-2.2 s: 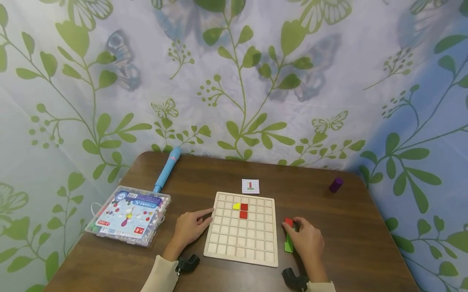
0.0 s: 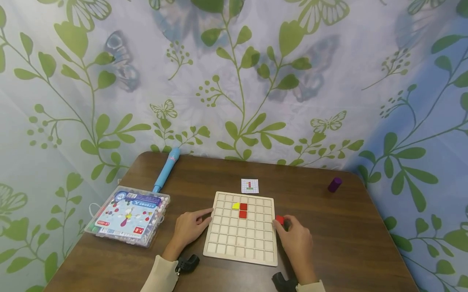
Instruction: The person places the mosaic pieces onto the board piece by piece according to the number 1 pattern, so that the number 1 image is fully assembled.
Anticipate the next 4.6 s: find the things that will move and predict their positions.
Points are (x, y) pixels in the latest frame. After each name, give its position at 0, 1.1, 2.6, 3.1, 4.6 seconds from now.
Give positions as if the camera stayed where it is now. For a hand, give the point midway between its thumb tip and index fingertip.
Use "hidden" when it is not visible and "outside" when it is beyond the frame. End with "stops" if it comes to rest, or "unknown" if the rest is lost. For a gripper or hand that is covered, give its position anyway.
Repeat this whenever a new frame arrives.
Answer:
red square tile: (280, 220) (257, 222) (242, 222) stops
right hand: (283, 220) (260, 223) (245, 223) stops

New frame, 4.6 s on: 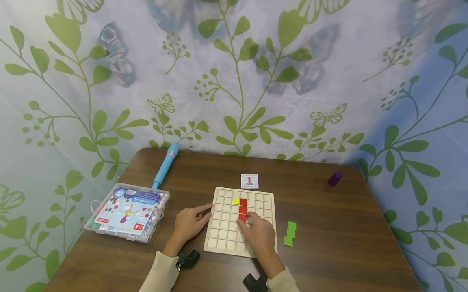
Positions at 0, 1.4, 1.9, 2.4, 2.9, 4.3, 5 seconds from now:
right hand: (246, 219) (276, 214) (308, 218) (301, 226) (300, 227) stops

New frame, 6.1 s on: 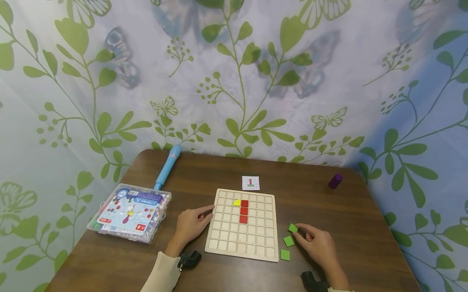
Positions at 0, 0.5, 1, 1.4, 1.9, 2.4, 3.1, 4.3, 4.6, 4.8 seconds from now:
green square tile: (292, 228) (295, 226) (292, 223) (287, 222) (269, 220) (251, 218) (235, 224) stops
right hand: (299, 232) (301, 230) (297, 227) (292, 226) (274, 224) (255, 221) (239, 226) stops

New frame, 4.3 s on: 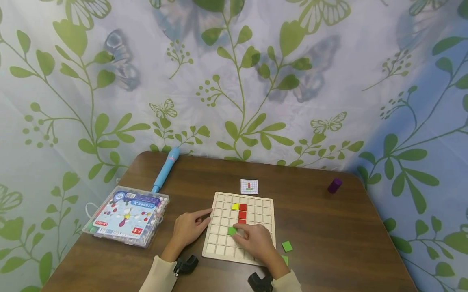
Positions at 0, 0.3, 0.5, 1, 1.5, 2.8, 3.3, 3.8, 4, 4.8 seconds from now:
right hand: (236, 232) (236, 232) (236, 232) (239, 230) (246, 235) (297, 250) stops

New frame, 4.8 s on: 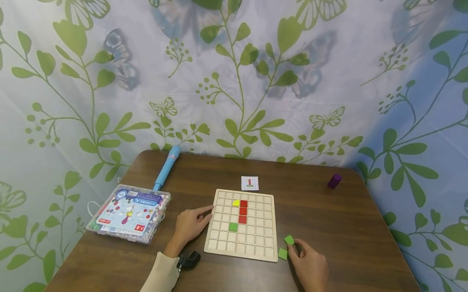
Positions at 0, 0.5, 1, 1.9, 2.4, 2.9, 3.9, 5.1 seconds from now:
green square tile: (289, 240) (290, 240) (287, 239) (267, 230) (257, 221) (245, 224) (242, 228) (242, 228)
right hand: (296, 245) (297, 245) (294, 244) (274, 234) (263, 226) (250, 227) stops

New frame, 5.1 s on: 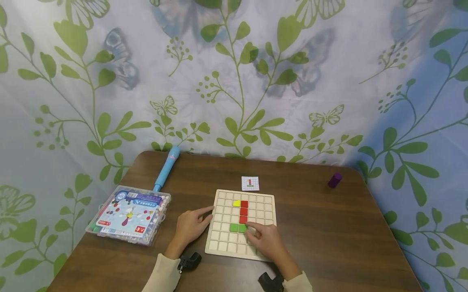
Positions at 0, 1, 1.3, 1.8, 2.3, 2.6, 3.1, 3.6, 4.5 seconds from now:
green square tile: (283, 256) (283, 256) (283, 256) (283, 256) (283, 256) (283, 255) (284, 256) (284, 254) (271, 238)
right hand: (248, 229) (279, 245) (286, 250) (292, 257) (289, 258) (289, 258) (289, 259) (290, 259) (277, 241)

